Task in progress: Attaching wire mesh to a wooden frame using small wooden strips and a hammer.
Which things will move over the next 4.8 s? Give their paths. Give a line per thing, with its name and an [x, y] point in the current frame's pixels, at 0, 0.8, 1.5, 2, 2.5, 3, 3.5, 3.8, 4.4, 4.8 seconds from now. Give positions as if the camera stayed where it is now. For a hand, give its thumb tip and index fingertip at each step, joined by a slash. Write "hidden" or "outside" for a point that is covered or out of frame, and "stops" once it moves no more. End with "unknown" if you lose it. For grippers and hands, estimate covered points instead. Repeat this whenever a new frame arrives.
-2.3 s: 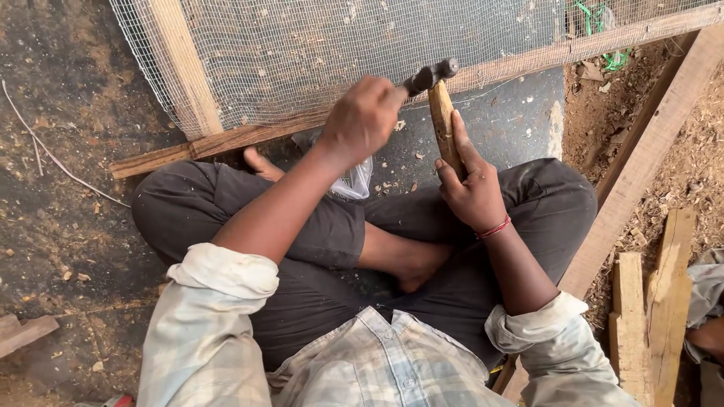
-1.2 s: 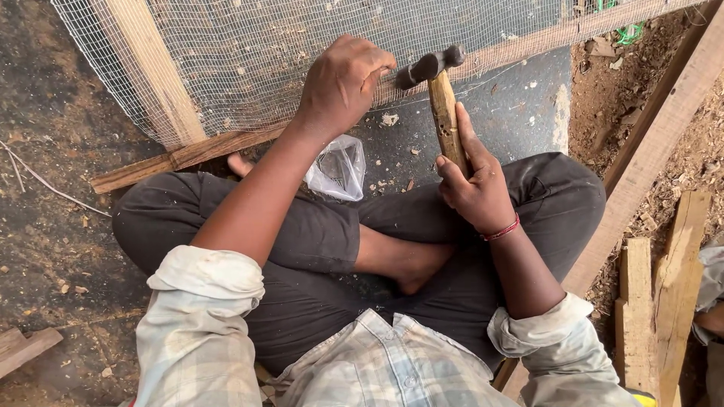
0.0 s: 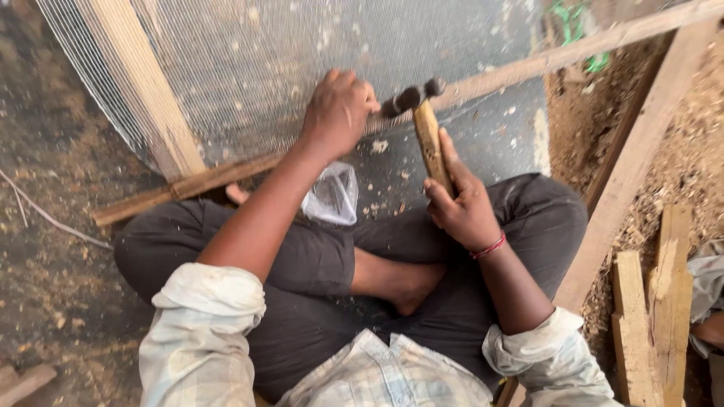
ball-peen hammer with wooden handle: [427, 127] [433, 146] [426, 137] [425, 127] [444, 107] [464, 98] [527, 80] [431, 138] [436, 111] [443, 111]
left hand: [379, 102]/[366, 107] [385, 124]/[376, 121] [383, 130]/[376, 123] [375, 129]/[378, 120] [379, 130]/[377, 124] [380, 132]/[374, 118] [385, 145]/[361, 99] stops
right hand: [425, 185]/[442, 129] [429, 196]/[445, 141] [431, 190]/[444, 133] [441, 191]/[444, 132] [454, 183]/[459, 119] [456, 189]/[473, 123] [492, 172]/[524, 107] [445, 191]/[446, 144] [447, 177]/[449, 125] [459, 185]/[452, 142]

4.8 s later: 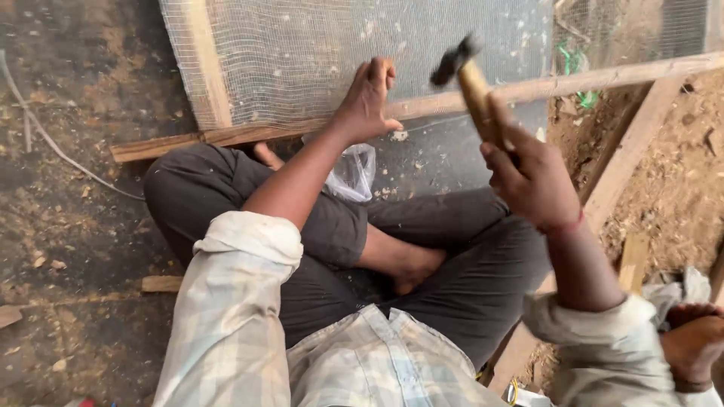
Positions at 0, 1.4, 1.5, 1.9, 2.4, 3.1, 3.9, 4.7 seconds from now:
ball-peen hammer with wooden handle: [475, 90] [466, 128] [468, 124] [476, 118] [462, 122] [474, 125] [409, 182] [397, 215]
wooden frame with wire mesh: [419, 41] [439, 31] [443, 31] [450, 36] [444, 43] stops
left hand: [403, 127]/[391, 77] [220, 50]/[193, 60] [224, 49]/[203, 60] [248, 42]/[217, 62] [323, 77]/[326, 103] [347, 153]/[345, 155] [349, 150]/[360, 152] [319, 67]/[296, 44]
right hand: [479, 160]/[477, 121] [455, 167]/[479, 129] [457, 166]/[480, 128] [461, 158]/[489, 120] [452, 162]/[476, 123] [465, 163]/[486, 124] [419, 198]/[410, 165] [366, 155]/[351, 93]

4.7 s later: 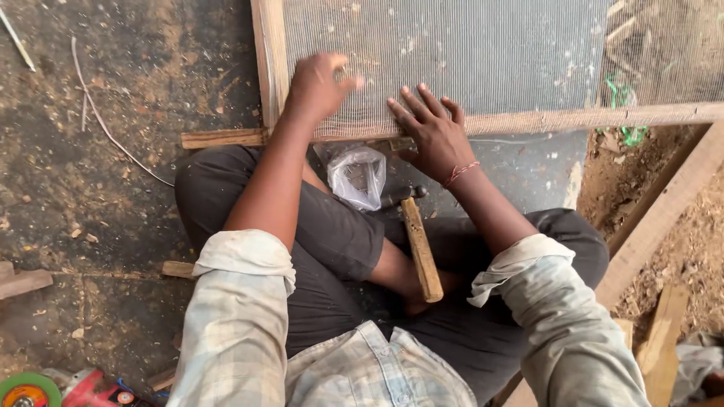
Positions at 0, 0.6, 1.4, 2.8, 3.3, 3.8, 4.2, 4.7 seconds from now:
ball-peen hammer with wooden handle: [415, 228] [415, 228] [415, 228] [453, 182] [442, 88] [439, 107] [541, 49] [617, 49]
left hand: [361, 72]/[342, 48] [370, 82]/[369, 86] [409, 98]/[405, 98] [408, 110]/[400, 110] [405, 111]/[398, 111] [407, 113]/[397, 111] [401, 123]/[389, 88] [398, 136]/[383, 78]
right hand: [396, 160]/[389, 99] [398, 134]/[397, 124] [427, 120]/[422, 112] [447, 201]/[445, 158] [459, 125]/[450, 93] [467, 117]/[447, 104] [549, 81]/[510, 102] [582, 87]/[545, 119]

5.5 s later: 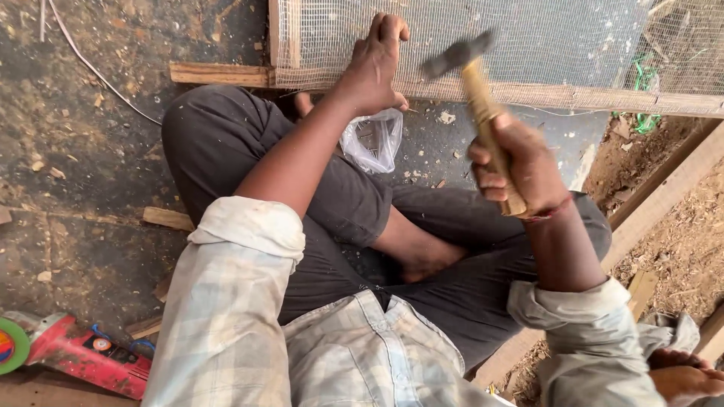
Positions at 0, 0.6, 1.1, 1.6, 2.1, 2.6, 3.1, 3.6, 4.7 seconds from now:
ball-peen hammer with wooden handle: [480, 99] [560, 67] [550, 74] [451, 121] [442, 162] [435, 160] stops
wooden frame with wire mesh: [503, 41] [503, 41] [503, 41] [503, 41] [524, 62] [520, 55] [522, 53] [473, 12] [473, 12]
left hand: [409, 106]/[403, 34] [399, 98]/[404, 34] [400, 99]/[402, 36] [390, 99]/[406, 31] [319, 23]/[289, 4] [303, 37]/[270, 18] [313, 56]/[289, 60] [338, 28]/outside [324, 84]/[325, 75]
right hand: [506, 121]/[481, 119] [577, 99]/[535, 85] [539, 133]/[555, 74] [457, 155]/[463, 117] [441, 186]/[450, 184] [362, 141]/[369, 141] [369, 155]/[367, 147] [376, 160]/[375, 152] [346, 32]/[350, 34]

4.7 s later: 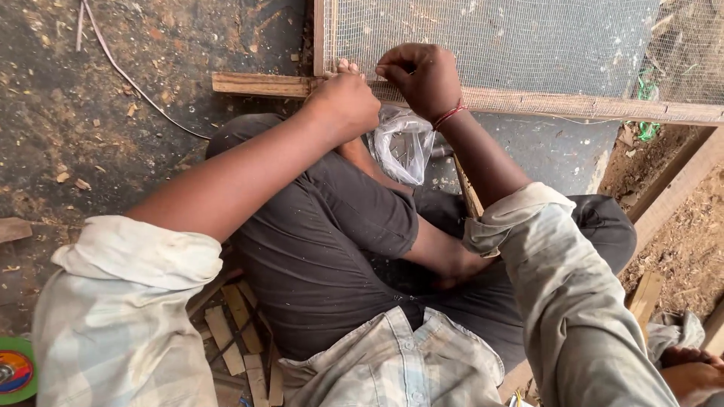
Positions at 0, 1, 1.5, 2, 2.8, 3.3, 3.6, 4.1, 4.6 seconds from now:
ball-peen hammer with wooden handle: [466, 184] [466, 184] [466, 184] [466, 184] [466, 184] [475, 120] [430, 68] [425, 61] [420, 93]
left hand: [351, 114]/[350, 104] [340, 109]/[343, 91] [359, 82]/[359, 57] [365, 76]/[366, 64] [370, 82]/[368, 76] [366, 91]/[366, 82] [367, 91]/[369, 78] [367, 93]/[371, 81] [366, 94]/[371, 84]
right hand: [379, 66]/[382, 68] [375, 68]/[374, 69] [372, 66]/[376, 68] [375, 79]/[375, 81] [425, 146]/[449, 99] [471, 163]/[481, 101] [445, 121]/[445, 58] [446, 115]/[441, 55] [440, 141]/[432, 89]

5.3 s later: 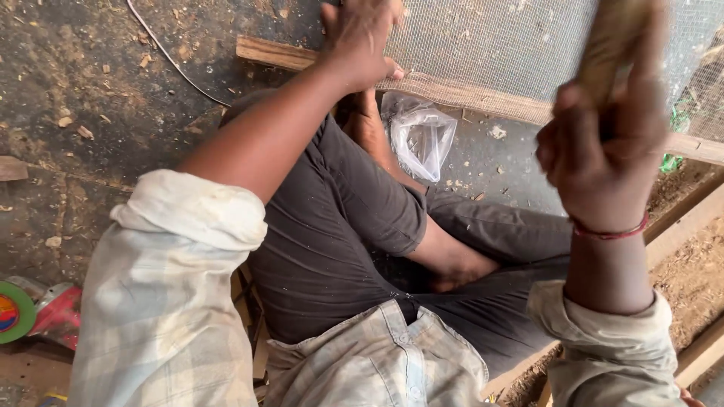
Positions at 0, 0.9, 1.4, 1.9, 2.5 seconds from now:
ball-peen hammer with wooden handle: [611, 45] [490, 45] [496, 53] [463, 75] [511, 163]
left hand: [402, 73]/[399, 23] [374, 59]/[349, 11] [371, 60]/[346, 14] [369, 65]/[340, 14] [430, 100]/[431, 101]
right hand: [529, 103]/[569, 30] [496, 124]/[513, 54] [504, 122]/[508, 57] [460, 136]/[475, 83] [507, 196]/[516, 146]

